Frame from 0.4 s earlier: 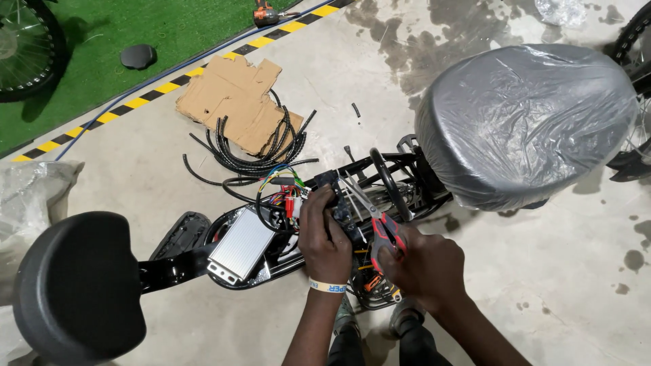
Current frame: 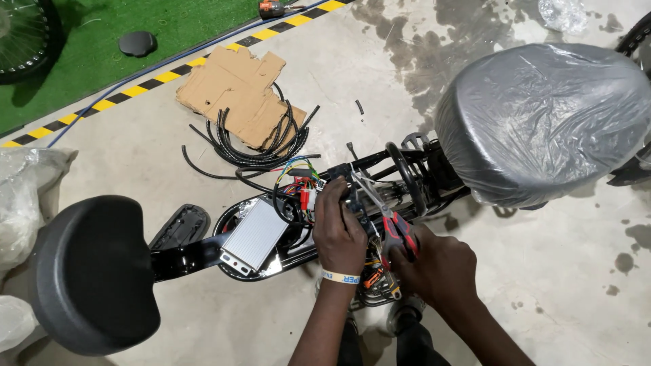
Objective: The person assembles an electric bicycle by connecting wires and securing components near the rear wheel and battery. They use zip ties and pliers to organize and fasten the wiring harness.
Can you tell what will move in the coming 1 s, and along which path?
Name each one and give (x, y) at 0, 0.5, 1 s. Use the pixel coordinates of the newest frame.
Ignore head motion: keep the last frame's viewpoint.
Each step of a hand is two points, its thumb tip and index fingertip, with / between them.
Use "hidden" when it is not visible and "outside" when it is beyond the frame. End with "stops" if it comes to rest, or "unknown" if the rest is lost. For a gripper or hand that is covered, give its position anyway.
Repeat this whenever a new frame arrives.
right hand: (395, 251)/(416, 241) (387, 244)/(406, 235) (398, 264)/(406, 263)

